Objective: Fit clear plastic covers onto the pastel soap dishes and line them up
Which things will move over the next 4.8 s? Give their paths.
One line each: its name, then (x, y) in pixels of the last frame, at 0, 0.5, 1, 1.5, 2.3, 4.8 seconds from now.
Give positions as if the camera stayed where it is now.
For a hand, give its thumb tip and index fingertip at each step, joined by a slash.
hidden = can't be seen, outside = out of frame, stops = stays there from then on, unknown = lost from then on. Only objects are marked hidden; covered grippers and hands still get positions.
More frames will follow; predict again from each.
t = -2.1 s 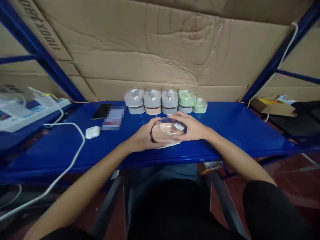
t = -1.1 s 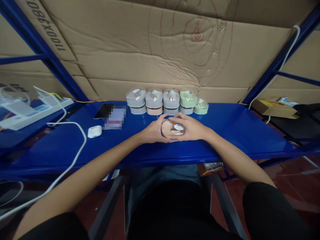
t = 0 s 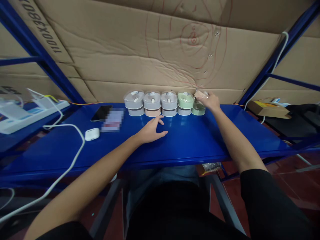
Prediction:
gray soap dish: (169, 100) (169, 100) (167, 101) (171, 128) (172, 127) (212, 107)
clear plastic cover: hidden hidden hidden (171, 123) (189, 117) hidden
left hand: (168, 132)/(165, 118) (167, 132)/(166, 118) (167, 131)/(164, 118) (166, 136)/(166, 118) (169, 136)/(171, 128) (169, 137)/(166, 120)
right hand: (197, 98)/(206, 94) (186, 95)/(193, 87) (172, 114)/(166, 101) (177, 135)/(172, 119) (188, 123)/(187, 117) (214, 100)/(215, 102)

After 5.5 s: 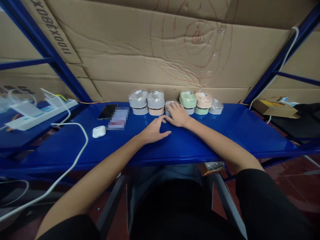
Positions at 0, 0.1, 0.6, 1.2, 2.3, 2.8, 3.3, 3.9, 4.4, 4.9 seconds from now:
pink soap dish: (203, 100) (203, 100) (203, 100) (203, 100) (203, 100) (203, 100) (203, 100) (203, 100) (203, 100) (196, 100)
gray soap dish: (215, 107) (215, 107) (215, 107) (215, 107) (215, 107) (215, 107) (215, 107) (215, 107) (215, 107) (209, 106)
gray soap dish: (170, 109) (171, 112) (176, 132) (158, 119) (174, 131) (175, 133) (192, 131) (216, 127) (235, 109) (226, 108)
green soap dish: (188, 99) (188, 99) (188, 99) (188, 99) (188, 99) (188, 99) (188, 99) (188, 99) (188, 99) (180, 99)
gray soap dish: (189, 111) (189, 111) (189, 111) (189, 111) (189, 111) (189, 111) (189, 111) (189, 111) (189, 111) (178, 111)
green soap dish: (202, 111) (202, 111) (202, 111) (202, 111) (202, 111) (202, 111) (202, 111) (202, 111) (202, 111) (194, 111)
clear plastic cover: hidden hidden (182, 116) (197, 120) (174, 127) (174, 130) (192, 129) (217, 125) hidden hidden
left hand: (170, 131)/(168, 118) (169, 130)/(166, 113) (173, 143)/(174, 118) (158, 125)/(155, 123) (172, 143)/(167, 114) (173, 144)/(169, 115) (176, 144)/(174, 122) (181, 136)/(181, 122) stops
right hand: (164, 118)/(167, 109) (165, 120)/(170, 112) (180, 130)/(176, 109) (195, 129)/(193, 115) (175, 138)/(165, 123) (173, 140)/(164, 125) (190, 141)/(185, 123) (216, 133)/(214, 119) (235, 102)/(238, 103) unknown

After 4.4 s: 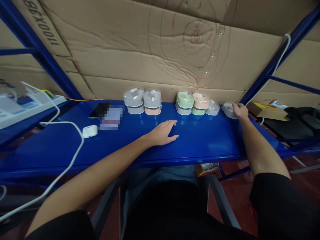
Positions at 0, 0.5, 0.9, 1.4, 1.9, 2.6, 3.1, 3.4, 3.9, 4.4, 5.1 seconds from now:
pink soap dish: (201, 101) (194, 101) (187, 101) stops
gray soap dish: (213, 107) (207, 107) (201, 107) stops
gray soap dish: (230, 111) (223, 109) (213, 107) stops
gray soap dish: (152, 98) (152, 98) (152, 98) (150, 99) (161, 135) (172, 131) (173, 130) (172, 128) (160, 117) (172, 131) (177, 133)
green soap dish: (185, 99) (178, 99) (171, 98) stops
gray soap dish: (183, 111) (177, 111) (170, 110) stops
green soap dish: (198, 112) (192, 112) (185, 112) stops
clear plastic cover: hidden hidden hidden hidden (161, 131) (171, 128) (177, 119) (183, 121) (190, 122) (194, 114) (187, 116)
left hand: (178, 135)/(178, 123) (178, 135)/(178, 124) (178, 135)/(179, 127) (166, 124)/(163, 130) (158, 123)/(157, 110) (169, 141)/(172, 116) (168, 141)/(170, 115) (169, 138)/(172, 129) (160, 125)/(156, 120) (167, 142)/(168, 134) (170, 146)/(172, 134)

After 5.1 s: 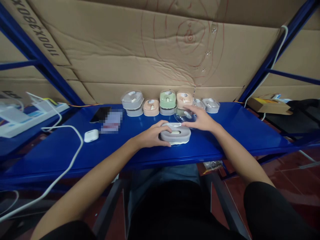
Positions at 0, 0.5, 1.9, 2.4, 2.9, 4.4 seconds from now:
gray soap dish: (175, 133) (171, 132) (235, 110) (221, 105) stops
pink soap dish: (151, 107) (151, 107) (156, 120) (168, 126) (171, 127) (173, 130)
clear plastic cover: (186, 116) (173, 128) hidden hidden hidden hidden
clear plastic cover: hidden hidden hidden hidden (171, 125) (192, 112)
left hand: (170, 147)/(171, 135) (171, 146)/(167, 116) (163, 126)/(157, 116) (165, 138)/(170, 121) (173, 140)/(169, 115) (170, 140)/(171, 129)
right hand: (181, 125)/(180, 108) (170, 141)/(166, 121) (231, 107)/(240, 106) (225, 101)/(227, 101) (168, 141)/(163, 119) (186, 122)/(186, 106)

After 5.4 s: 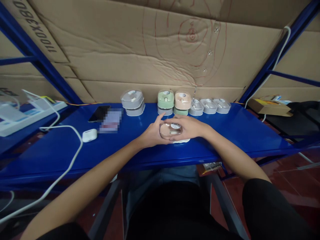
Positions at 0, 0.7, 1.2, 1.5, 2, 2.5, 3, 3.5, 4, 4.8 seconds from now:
pink soap dish: (172, 131) (175, 134) (232, 112) (224, 96) (222, 96) (227, 99) stops
gray soap dish: (132, 99) (134, 99) (134, 98) (135, 99) (160, 103) (173, 129) (170, 121) (158, 115) (175, 130) (173, 129)
clear plastic cover: hidden hidden hidden hidden hidden (174, 124) (192, 116) (192, 121) (197, 109) (174, 127)
left hand: (172, 143)/(167, 112) (150, 108)/(138, 94) (145, 102)/(130, 94) (145, 102)/(130, 94) (158, 115)/(154, 98) (172, 142)/(170, 116) (166, 128)/(166, 125) (156, 125)/(153, 121) (171, 142)/(172, 128) (174, 141)/(168, 111)
right hand: (170, 141)/(161, 122) (179, 146)/(168, 123) (227, 118)/(235, 105) (217, 99)/(229, 95) (214, 88)/(214, 87) (174, 138)/(170, 115) (186, 122)/(188, 113) (191, 132)/(188, 116) (189, 119)/(190, 103) (175, 139)/(164, 122)

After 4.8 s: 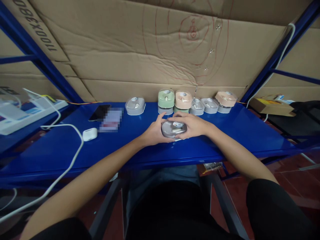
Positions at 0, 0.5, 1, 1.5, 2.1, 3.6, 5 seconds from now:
gray soap dish: (174, 129) (175, 129) (198, 100) (209, 97) (212, 99) stops
gray soap dish: (135, 106) (135, 106) (137, 103) (140, 109) (163, 126) (158, 117) (178, 121)
clear plastic cover: hidden hidden hidden hidden (163, 122) (191, 119) (179, 118)
left hand: (174, 141)/(169, 110) (171, 140)/(169, 113) (146, 107)/(139, 97) (147, 115)/(143, 105) (165, 128)/(159, 113) (158, 126)/(155, 122) (168, 132)/(163, 110)
right hand: (175, 139)/(165, 121) (177, 140)/(167, 120) (195, 112)/(198, 89) (203, 97)/(213, 92) (180, 111)/(179, 103) (188, 126)/(189, 115) (181, 133)/(175, 110)

